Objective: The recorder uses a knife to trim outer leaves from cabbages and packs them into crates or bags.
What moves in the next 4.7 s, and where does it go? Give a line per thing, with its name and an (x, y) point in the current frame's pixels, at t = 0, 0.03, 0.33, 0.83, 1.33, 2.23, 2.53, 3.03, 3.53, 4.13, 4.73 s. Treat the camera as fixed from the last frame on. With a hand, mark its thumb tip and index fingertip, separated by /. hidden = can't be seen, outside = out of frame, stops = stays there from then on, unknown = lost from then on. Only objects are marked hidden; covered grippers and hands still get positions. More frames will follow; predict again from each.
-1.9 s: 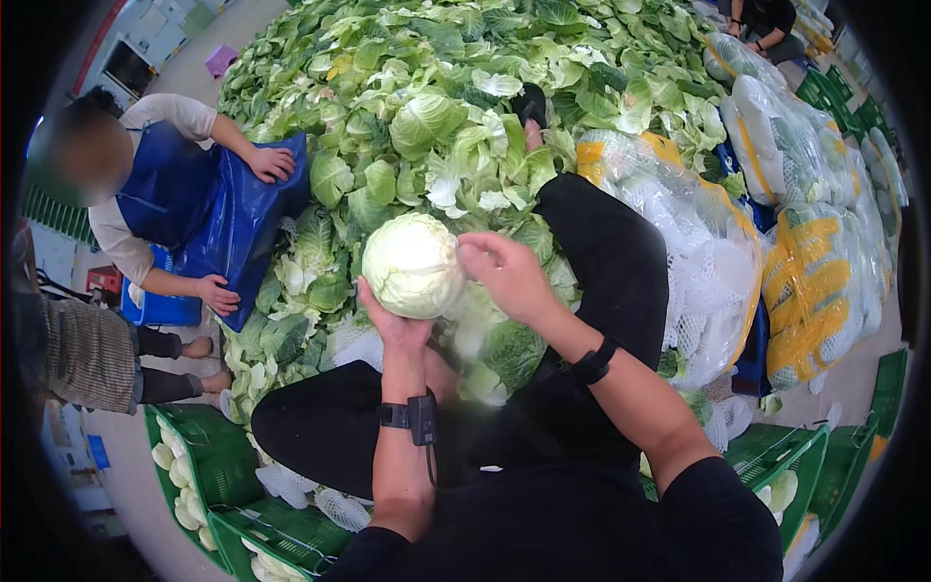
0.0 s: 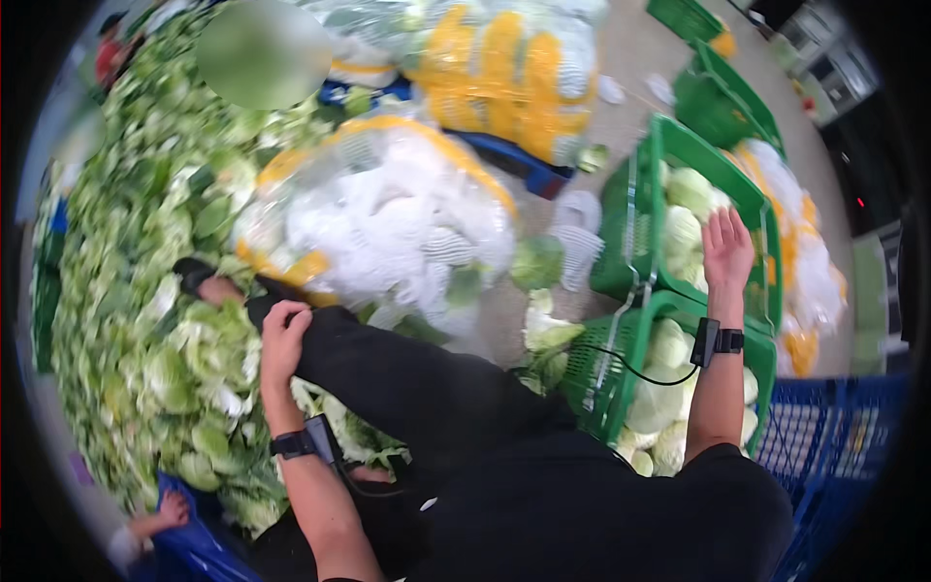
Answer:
green cabbage: hidden hidden hidden hidden hidden (383, 192) (374, 203) (338, 240) (349, 242) (467, 226) (482, 164)
white foam net sleeve: hidden hidden hidden hidden hidden (390, 190) (381, 203) (338, 257) (313, 288) (387, 155) hidden
left hand: (301, 317)/(301, 314) (301, 318)/(300, 314) (289, 355)/(277, 341) (309, 323)/(286, 305) (335, 279)/(312, 269) (336, 275)/(317, 268) (332, 269)/(307, 254) (276, 260)/(312, 234) (326, 296)/(331, 286) (340, 192)/(341, 186) (349, 285)/(323, 244)
right hand: (735, 228)/(725, 215) (714, 198)/(704, 186) (377, 221)/(371, 190) (373, 245)/(383, 248) (351, 198)/(341, 189) (399, 195)/(401, 191) (386, 175)/(387, 166) (360, 176)/(354, 155) (323, 350)/(263, 307) (386, 199)/(367, 185) (516, 177)/(474, 170)

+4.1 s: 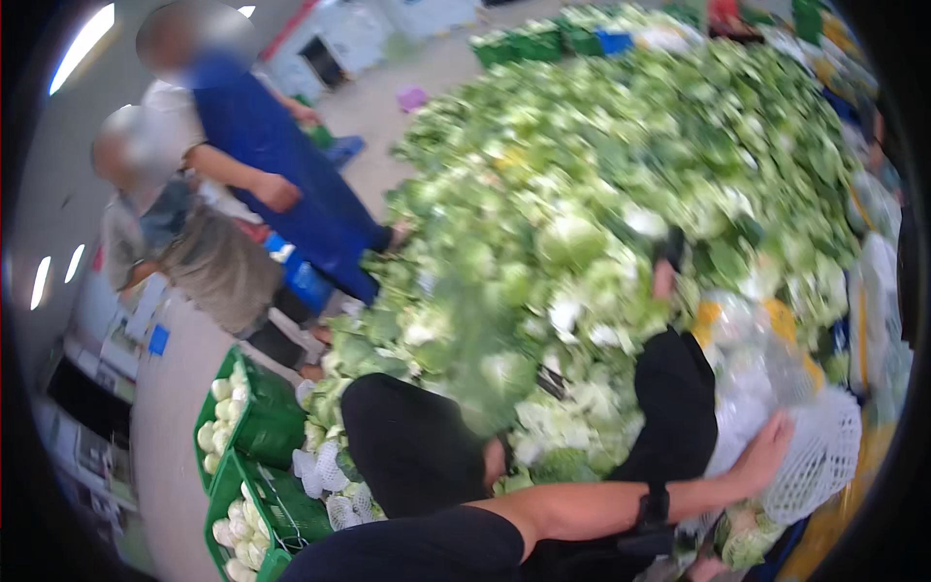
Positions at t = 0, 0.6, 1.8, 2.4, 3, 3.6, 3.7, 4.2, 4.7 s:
green cabbage: (748, 537) (796, 535) (524, 388) (504, 395) (550, 408) (491, 386) (499, 381) (522, 382) (501, 403)
white foam net sleeve: (812, 454) hidden (780, 491) stops
dark green cabbage leaf: hidden hidden hidden hidden (629, 335) (551, 269) stops
large green cabbage leaf: hidden hidden hidden hidden hidden hidden hidden (513, 347) (628, 267)
left hand: (787, 426)/(789, 419) (736, 491)/(758, 441) (472, 370)/(501, 357) (475, 401)/(497, 364) (523, 442)/(516, 366) (433, 416)/(478, 366) (451, 398)/(479, 362) (507, 415)/(500, 367) (455, 425)/(490, 379)
right hand: (776, 462)/(784, 432) (781, 566)/(793, 530) (546, 364)/(559, 338) (516, 388)/(540, 353) (602, 361)/(600, 356) (513, 373)/(526, 333) (510, 375)/(530, 338) (550, 361)/(551, 352) (592, 286)/(605, 308)

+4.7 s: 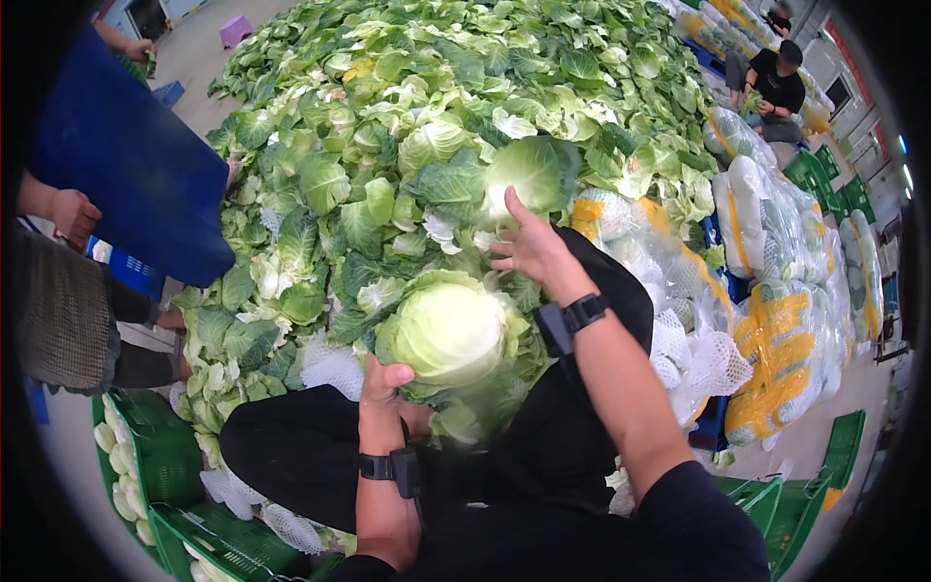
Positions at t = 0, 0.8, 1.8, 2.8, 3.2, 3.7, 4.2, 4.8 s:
green cabbage: (448, 333) (414, 301) (467, 288) (448, 331) (449, 330) (446, 358) (465, 320) (500, 305)
large green cabbage leaf: (531, 175) (450, 187) stops
left hand: (410, 374)/(418, 310) (418, 316)/(370, 290) (487, 328)/(414, 283) (458, 358)/(453, 314) (396, 317)/(437, 305) (407, 351)/(427, 339) (435, 286)/(435, 283) (522, 343)/(488, 295)
right hand: (507, 192)/(508, 218) (441, 304)/(441, 264) (510, 253)/(488, 251) (572, 165)/(546, 157) (448, 350)/(466, 290) (448, 366)/(453, 313) (468, 272)/(459, 256) (513, 277)/(503, 281)

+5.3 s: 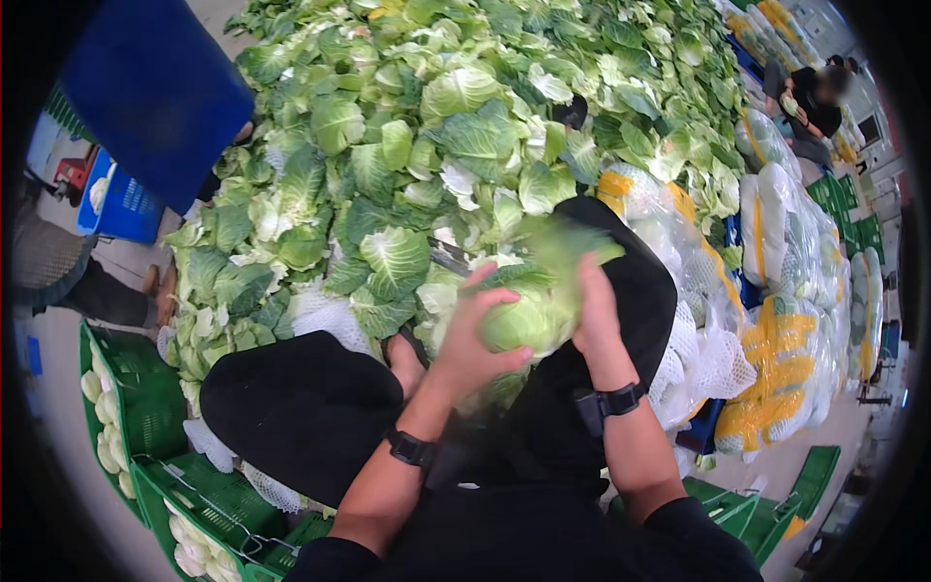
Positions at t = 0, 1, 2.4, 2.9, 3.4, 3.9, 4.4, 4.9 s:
green cabbage: (524, 311) (446, 277) (451, 295) (435, 291) (421, 277) (427, 292) (401, 297) (394, 257)
dark-bladed knife: (448, 258) (448, 258) (448, 258) (448, 258) (448, 258) (448, 258) (448, 258) (467, 263)
left hand: (526, 356)/(516, 302) (426, 277)/(426, 246) (411, 264)/(447, 261) (390, 265)/(431, 254) (368, 260)/(406, 242) (382, 266)/(417, 256) (360, 290)/(400, 271) (353, 284)/(376, 258)
right hand: (578, 263)/(558, 249) (473, 268)/(473, 259) (465, 300)/(482, 278) (477, 328)/(501, 307) (457, 310)/(442, 249) (461, 337)/(455, 300) (469, 321)/(474, 306) (486, 298)/(502, 283)

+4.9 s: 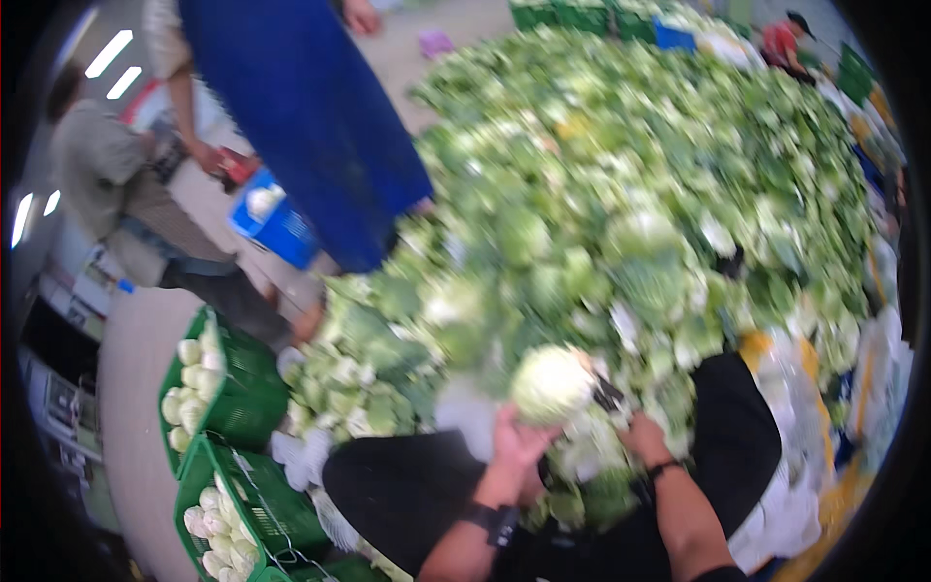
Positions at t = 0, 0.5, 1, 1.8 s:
green cabbage: (553, 384) (572, 404) (557, 382) (563, 392)
dark-bladed knife: (608, 396) (623, 409) (631, 408) (634, 393)
left hand: (511, 399)/(535, 379) (521, 406)/(572, 394) (516, 384)/(546, 371) (550, 394)/(540, 362)
right hand: (614, 431)/(632, 420) (625, 427)/(638, 413) (634, 426)/(643, 419) (654, 439)/(644, 433)

